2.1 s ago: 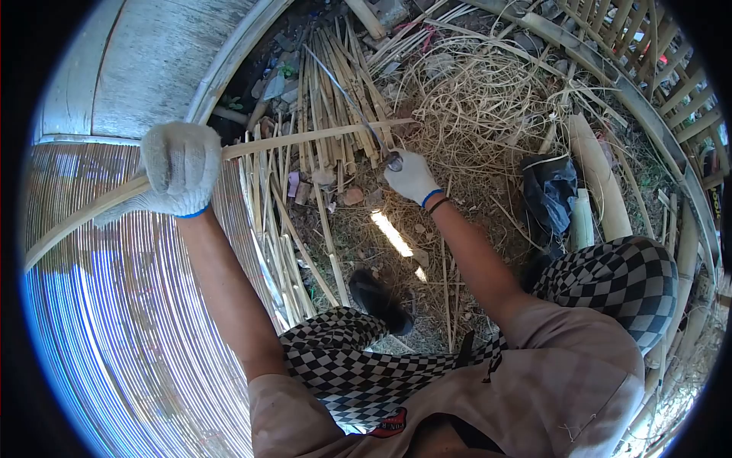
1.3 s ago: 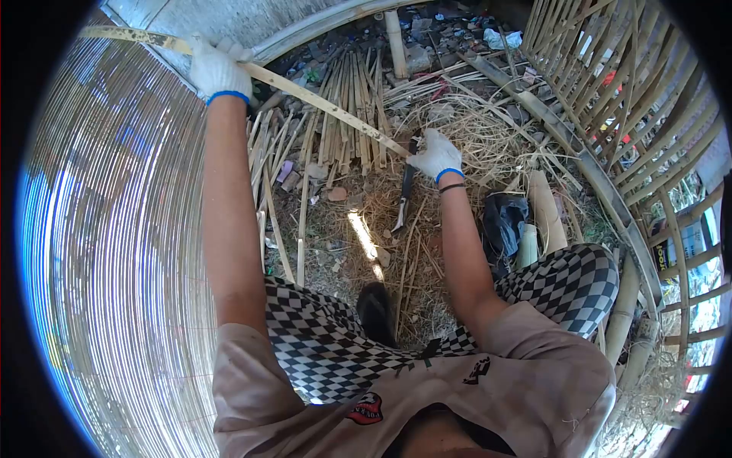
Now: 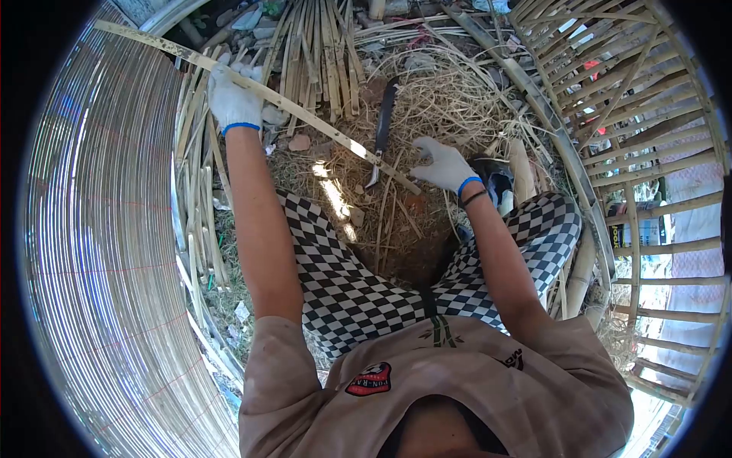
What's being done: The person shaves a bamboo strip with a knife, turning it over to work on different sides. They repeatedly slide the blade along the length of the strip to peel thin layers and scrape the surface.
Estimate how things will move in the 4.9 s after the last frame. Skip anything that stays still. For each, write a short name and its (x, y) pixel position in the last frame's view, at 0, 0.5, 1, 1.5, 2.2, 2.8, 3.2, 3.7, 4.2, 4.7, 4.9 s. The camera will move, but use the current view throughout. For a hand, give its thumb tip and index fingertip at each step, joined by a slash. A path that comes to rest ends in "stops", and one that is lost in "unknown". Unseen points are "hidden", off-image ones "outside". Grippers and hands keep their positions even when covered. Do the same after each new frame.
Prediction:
bamboo strip with dark spots: (274, 98) (264, 106) (265, 109) (274, 94) (348, 94) (348, 82) (356, 88) hidden hidden hidden hidden
left hand: (216, 68)/(228, 56) (201, 84)/(211, 74) (199, 90)/(206, 84) (232, 68)/(240, 70) (363, 114)/(343, 97) (361, 89)/(345, 74) (378, 106)/(359, 90) (366, 65)/(344, 55) (359, 69)/(338, 60) (364, 76)/(341, 67) (368, 77)/(346, 70)
right hand: (417, 171)/(419, 142) (397, 173)/(403, 155) (394, 165)/(401, 164) (389, 165)/(394, 166) (386, 166)/(384, 176) (376, 160)/(370, 155) (383, 156)/(371, 162) (364, 121)/(359, 131) (278, 192)/(285, 189) (252, 184)/(251, 172) (249, 172)/(259, 164)

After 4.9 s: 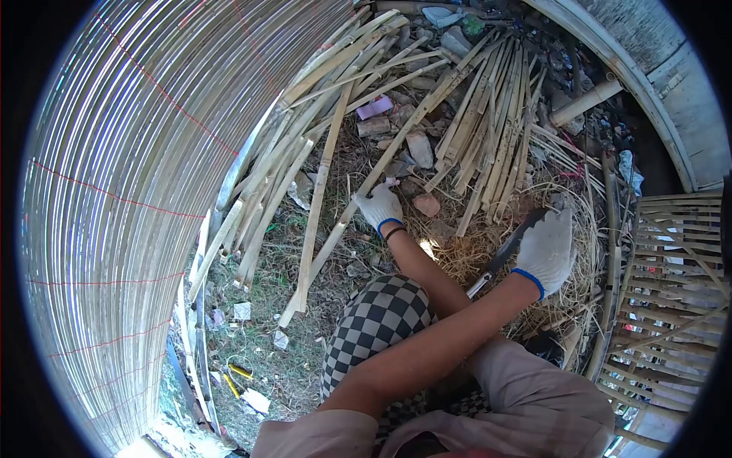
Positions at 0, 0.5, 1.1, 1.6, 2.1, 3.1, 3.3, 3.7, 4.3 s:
long pale bamboo strip: (373, 177) (377, 174) (361, 165) (474, 178) (640, 284) hidden hidden hidden hidden
left hand: (570, 249)/(560, 220) (569, 250)/(560, 220) (568, 249)/(560, 221) (598, 230)/(601, 198) (621, 227)/(622, 191) unknown
right hand: (358, 194)/(373, 190) (369, 184)/(364, 192) (339, 204)/(336, 203) (444, 216)/(444, 210) (608, 276)/(602, 276) (667, 258)/(674, 238) (571, 257)/(575, 258) (484, 275)/(499, 273) (501, 275)/(502, 269)

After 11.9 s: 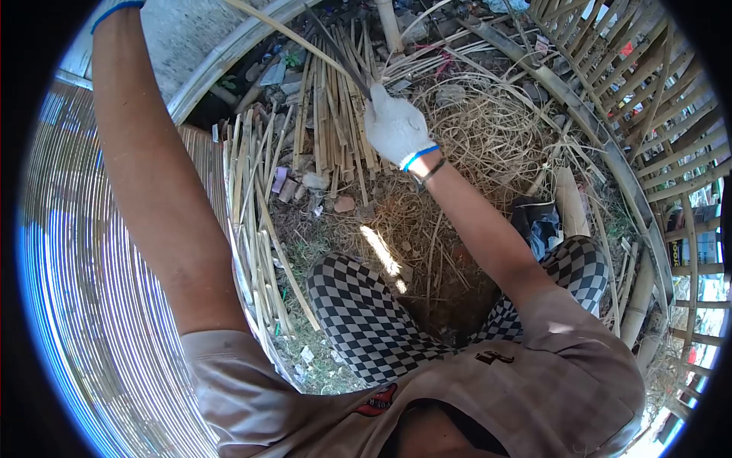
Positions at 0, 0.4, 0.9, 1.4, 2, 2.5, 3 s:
long dark-bladed knife: (357, 78) (373, 94) (387, 111) (397, 113) (412, 120) (415, 134) (417, 157)
long pale bamboo strip: (269, 21) (252, 37) (256, 50) (269, 28) (302, 2) (318, 7) outside
right hand: (373, 113)/(378, 100) (385, 124)/(389, 115) (394, 146)/(401, 141) (410, 145)/(416, 142) (416, 145)/(422, 144) (417, 157)/(420, 155) (418, 178)/(418, 182)

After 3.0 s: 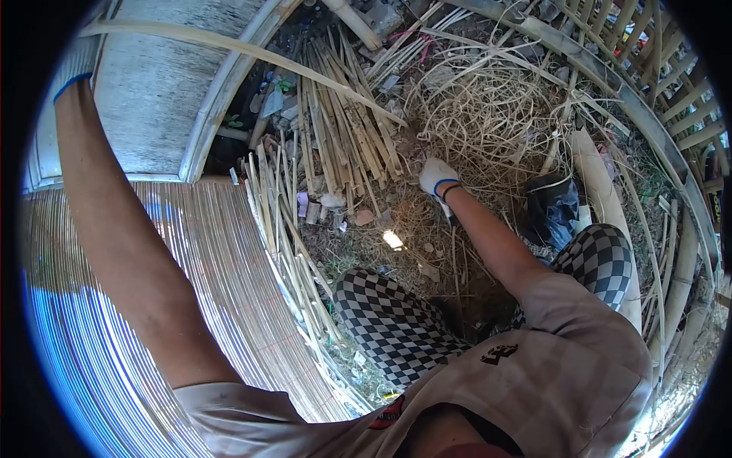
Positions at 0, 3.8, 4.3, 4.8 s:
long dark-bladed knife: (421, 155) (152, 146) (111, 172) (107, 170)
long pale bamboo strip: (242, 47) (126, 130) (109, 147) (120, 143)
right hand: (427, 176)/(429, 179) (196, 168)/(198, 155) (170, 196)/(159, 172) (150, 197)/(151, 173)

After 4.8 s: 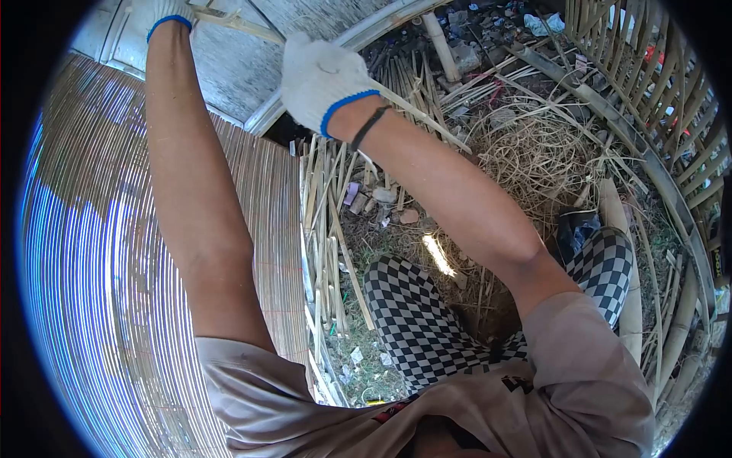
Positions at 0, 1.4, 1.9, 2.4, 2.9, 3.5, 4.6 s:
long dark-bladed knife: (274, 30) (311, 33) (369, 75) (386, 103) (458, 138) (438, 107) (441, 104)
long pale bamboo strip: (265, 33) (281, 38) (298, 55) (306, 72) (322, 51) (339, 46) (336, 36)
right hand: (298, 71)/(307, 58) (337, 71)/(342, 59) (392, 115)/(395, 106) (400, 132)/(403, 125) (455, 157)/(460, 151) (445, 143)/(451, 136) (448, 129)/(452, 129)

